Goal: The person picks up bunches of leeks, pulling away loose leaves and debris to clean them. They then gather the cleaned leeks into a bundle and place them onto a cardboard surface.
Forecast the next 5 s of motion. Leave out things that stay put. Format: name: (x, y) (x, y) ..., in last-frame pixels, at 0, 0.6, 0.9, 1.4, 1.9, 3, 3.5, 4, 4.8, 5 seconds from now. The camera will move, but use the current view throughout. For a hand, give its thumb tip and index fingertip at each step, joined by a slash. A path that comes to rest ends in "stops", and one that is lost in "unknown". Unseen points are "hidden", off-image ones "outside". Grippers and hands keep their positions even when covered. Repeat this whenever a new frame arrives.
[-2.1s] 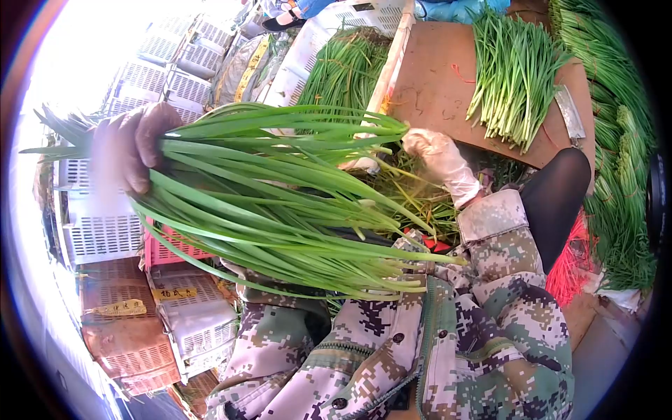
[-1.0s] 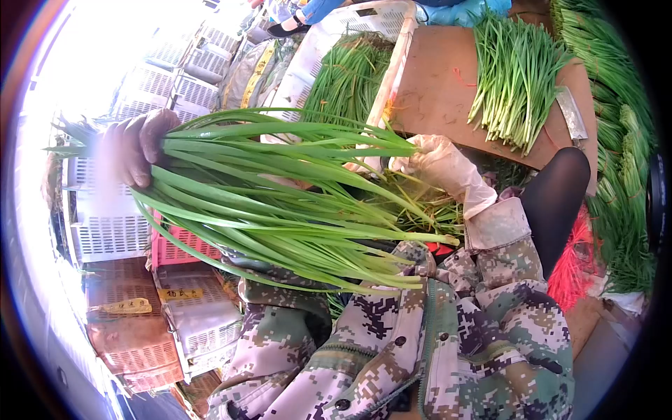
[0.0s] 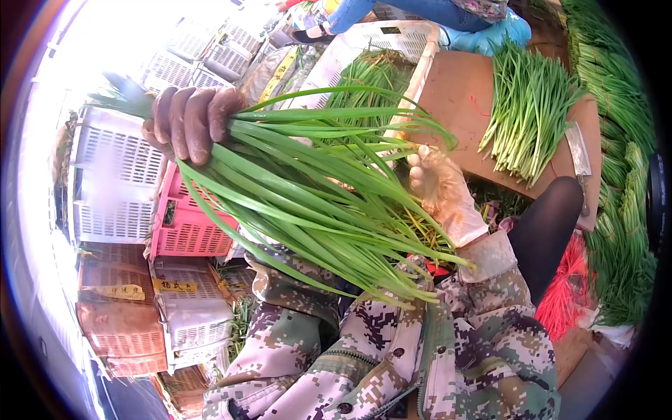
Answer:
bunch of green leeks: (294, 184) (303, 183) (306, 180) (301, 180) (308, 177) (297, 68) (306, 61) (316, 54) (327, 69) (325, 72)
left hand: (142, 125)/(159, 139) (156, 116)/(179, 128) (163, 114)/(186, 125) (156, 120)/(177, 134) (166, 115)/(190, 124) (180, 7)/(188, 6) unknown
right hand: (427, 145)/(421, 147) (428, 160)/(436, 169) (407, 183)/(409, 180) (418, 159)/(407, 162) (408, 178)/(402, 186) (429, 173)/(423, 178) unknown

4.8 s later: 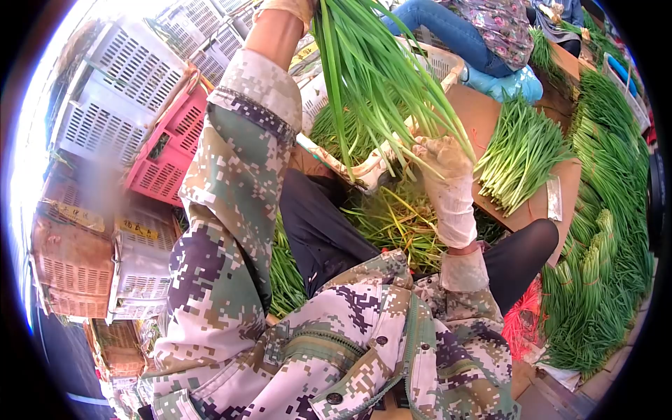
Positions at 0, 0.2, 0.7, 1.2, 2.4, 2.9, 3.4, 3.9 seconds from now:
bunch of green leeks: (370, 61) (370, 61) (378, 58) (371, 63) (381, 64) (385, 68) (383, 76) (366, 79)
left hand: outside outside outside outside outside outside outside outside/(331, 5)
right hand: (421, 146)/(423, 139) (416, 153)/(418, 148) (425, 108)/(412, 117) (435, 143)/(428, 134) (441, 134)/(440, 129) (426, 136)/(414, 135) (427, 144)/(423, 134) (446, 149)/(439, 140)

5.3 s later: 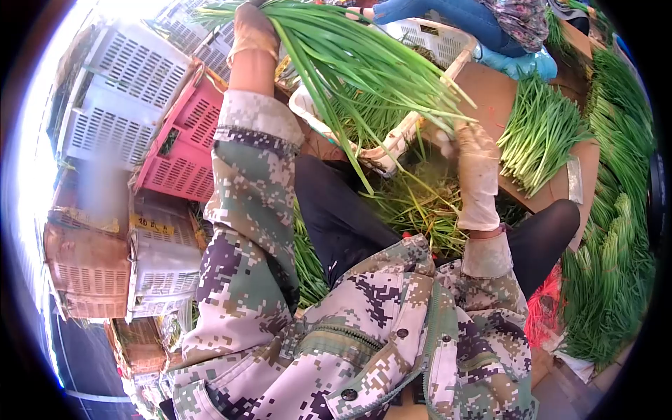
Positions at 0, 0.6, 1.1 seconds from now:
bunch of green leeks: (346, 58) (332, 47) (338, 45)
right hand: (458, 122)/(449, 121) (449, 142)/(440, 142) (452, 107)/(450, 97)

